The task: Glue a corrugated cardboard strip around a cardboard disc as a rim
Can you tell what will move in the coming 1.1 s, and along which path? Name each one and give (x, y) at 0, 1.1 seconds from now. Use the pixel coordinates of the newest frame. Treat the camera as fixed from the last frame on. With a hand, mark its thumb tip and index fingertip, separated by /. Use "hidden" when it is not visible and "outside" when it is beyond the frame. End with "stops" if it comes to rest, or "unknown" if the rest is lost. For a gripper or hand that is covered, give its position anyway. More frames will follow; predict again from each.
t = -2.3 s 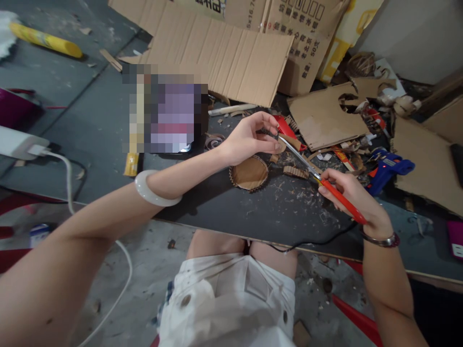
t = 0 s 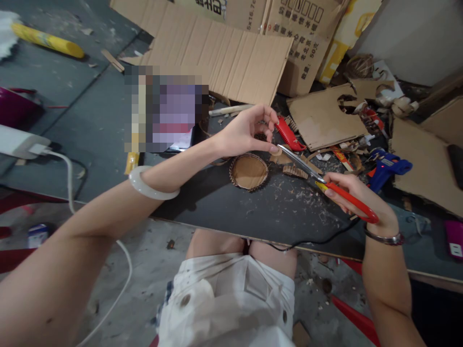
red and yellow handled scissors: (324, 180) (324, 157)
small brown cardboard piece: (276, 149) (278, 159)
left hand: (280, 155)/(276, 127) (285, 155)/(278, 148)
right hand: (319, 193)/(326, 192) (320, 166)/(332, 162)

